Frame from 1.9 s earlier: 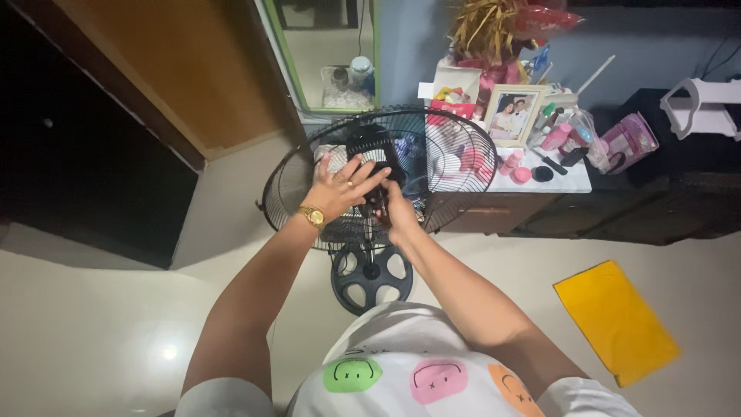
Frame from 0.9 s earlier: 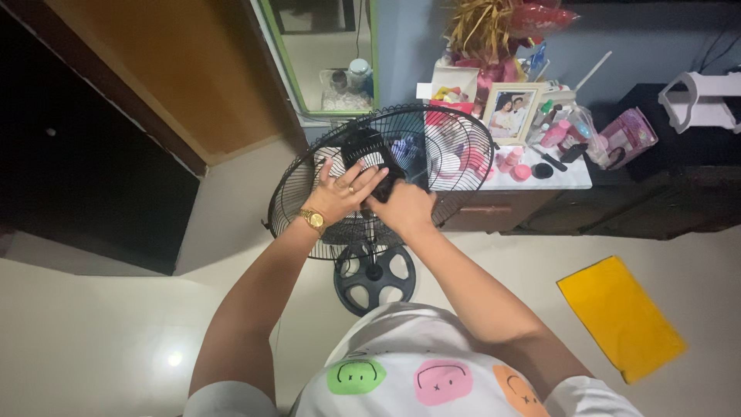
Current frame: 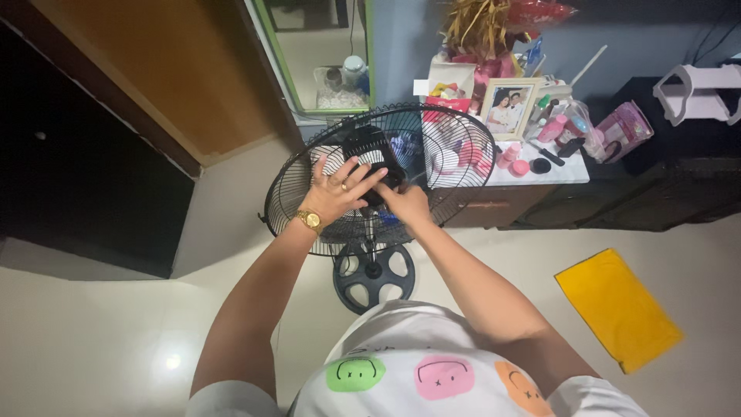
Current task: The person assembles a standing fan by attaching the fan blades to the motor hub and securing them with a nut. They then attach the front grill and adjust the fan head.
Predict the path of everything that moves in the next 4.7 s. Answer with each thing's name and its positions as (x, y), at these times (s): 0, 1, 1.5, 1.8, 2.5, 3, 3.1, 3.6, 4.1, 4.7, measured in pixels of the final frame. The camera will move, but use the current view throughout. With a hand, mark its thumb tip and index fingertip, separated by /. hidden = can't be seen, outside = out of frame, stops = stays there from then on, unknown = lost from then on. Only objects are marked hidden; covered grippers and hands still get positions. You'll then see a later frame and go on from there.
black plastic grill lock nut: (379, 191) (374, 191) (364, 198) stops
left hand: (365, 205)/(383, 174) (376, 206)/(370, 195) (401, 230)/(399, 215) (411, 242)/(408, 229) (378, 279)/(381, 270) (328, 399)/(324, 389) outside/(319, 414) outside outside outside
right hand: (376, 185)/(387, 203) (407, 207)/(398, 194) (415, 230)/(406, 214) (419, 241)/(410, 224) (385, 276)/(369, 265) (331, 391)/(313, 396) outside outside outside outside

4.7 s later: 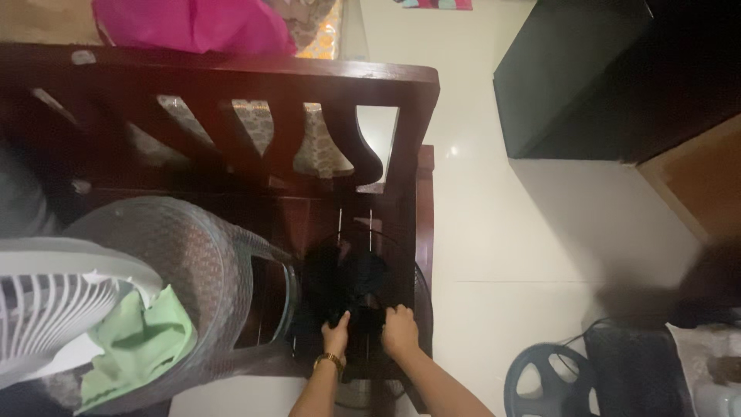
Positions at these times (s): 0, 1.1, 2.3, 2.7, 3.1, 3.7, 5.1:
black five-blade fan propeller: (357, 299) outside outside outside outside outside outside
left hand: (351, 311)/(330, 319) outside/(471, 370) outside outside outside outside outside
right hand: (386, 325)/(389, 312) outside outside outside outside outside outside

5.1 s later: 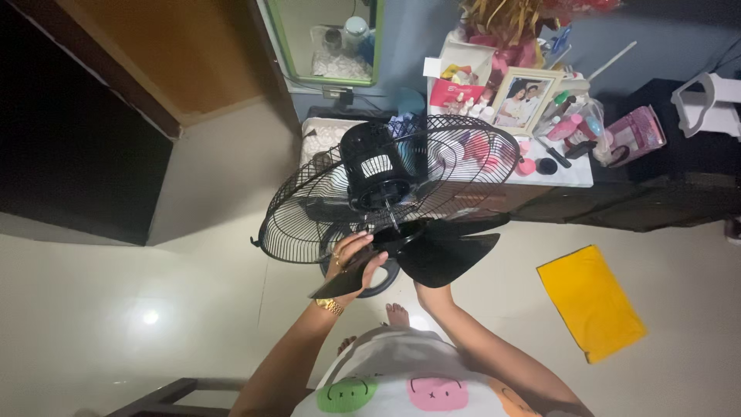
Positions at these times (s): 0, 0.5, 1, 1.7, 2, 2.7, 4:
black five-blade fan propeller: (402, 241) (400, 237) (399, 231) (397, 224) (399, 216) (401, 223) (397, 209)
left hand: (382, 258)/(386, 256) (378, 257)/(378, 245) (377, 259)/(372, 240) (382, 258)/(392, 225) (374, 285)/(358, 270) (354, 255)/(303, 245) (323, 270)/(271, 254)
right hand: (405, 261)/(406, 251) (407, 249)/(425, 234) (397, 245)/(423, 224) (404, 237)/(400, 228) (408, 228)/(373, 236) (402, 240)/(428, 210) (406, 221)/(423, 217)

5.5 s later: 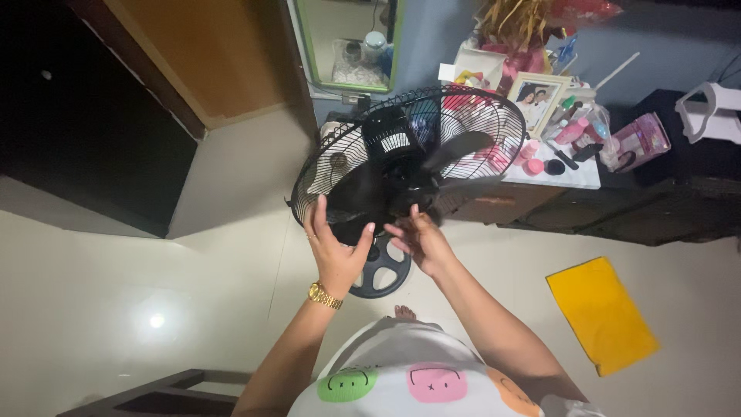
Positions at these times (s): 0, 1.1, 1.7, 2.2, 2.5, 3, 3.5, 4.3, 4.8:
left hand: (369, 226)/(318, 199) (332, 206)/(309, 184) (368, 197)/(322, 156) (360, 199)/(322, 162) (359, 197)/(323, 163) (363, 201)/(325, 164) (362, 199)/(324, 164) (356, 204)/(327, 167) (353, 202)/(327, 166)
right hand: (416, 206)/(405, 213) (399, 215)/(429, 212) (407, 210)/(414, 220) (419, 199)/(412, 210) (409, 215)/(420, 221) (423, 200)/(417, 209) (412, 204)/(418, 219) (407, 201)/(441, 192) (452, 193)/(402, 217)

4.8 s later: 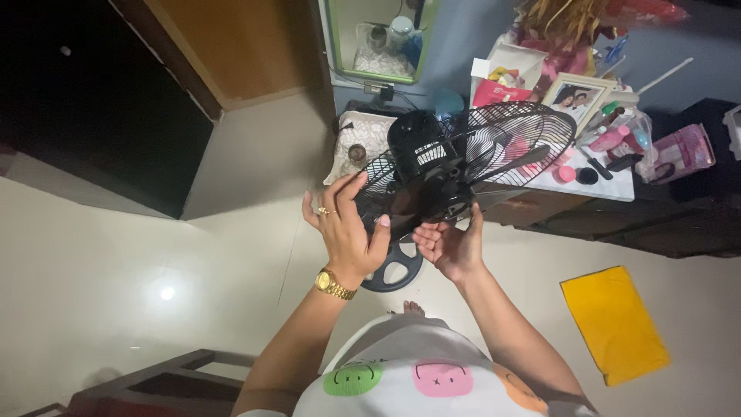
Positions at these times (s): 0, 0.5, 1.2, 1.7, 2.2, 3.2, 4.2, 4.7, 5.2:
black standing fan with wire rear grill: (437, 170) (429, 170) (438, 156) (437, 164) (430, 158) (422, 192) (425, 192) (422, 192) (413, 182)
black five-blade fan propeller: (448, 202) (437, 202) (461, 208) (461, 214) (471, 225) (460, 266) (455, 257) (441, 241) (429, 230)
left hand: (386, 215)/(361, 177) (383, 206)/(351, 177) (375, 201)/(380, 170) (383, 215)/(386, 184) (361, 207)/(380, 198) (390, 169)/(411, 121) (391, 174)/(412, 121) (391, 173)/(410, 122) (386, 164)/(407, 109)
right hand: (481, 204)/(427, 225) (473, 204)/(425, 224) (483, 209)/(463, 209) (456, 218)/(494, 209) (466, 224)/(467, 216) (450, 297)/(461, 266) (437, 260)/(446, 255) (434, 232)/(467, 221) (450, 222)/(463, 212)

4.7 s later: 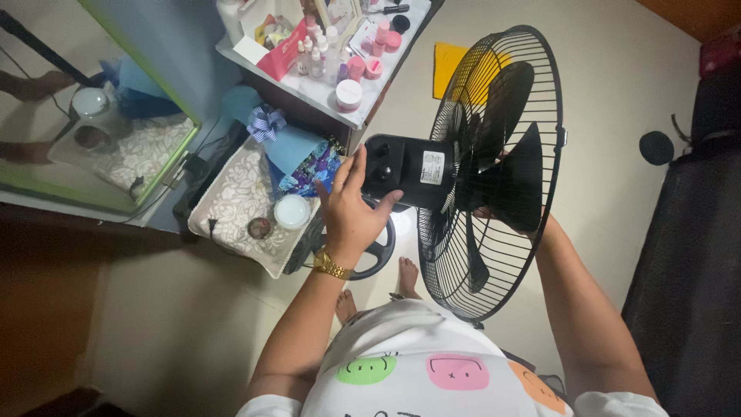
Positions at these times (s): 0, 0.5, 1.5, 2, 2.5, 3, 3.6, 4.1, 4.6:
black standing fan with wire rear grill: (445, 177) (439, 181) (436, 180) (437, 181) (437, 181) (453, 152) (453, 152) (438, 145) (424, 155)
black five-blade fan propeller: (491, 185) (484, 191) (479, 190) (478, 186) (470, 183) (477, 154) (462, 142) (464, 155) (467, 168)
left hand: (401, 196)/(361, 145) (397, 196)/(354, 141) (402, 203)/(355, 140) (402, 204)/(353, 140) (399, 202)/(349, 141) (533, 304)/(529, 294) (570, 233)/(527, 204) (441, 222)/(440, 189) (445, 190)/(433, 175)
right hand: (482, 188)/(480, 151) (498, 168)/(480, 150) (462, 183)/(457, 165) (476, 195)/(462, 166) (466, 204)/(467, 202) (474, 186)/(475, 121) (461, 173)/(466, 114) (461, 188)/(477, 116) (466, 195)/(475, 125)

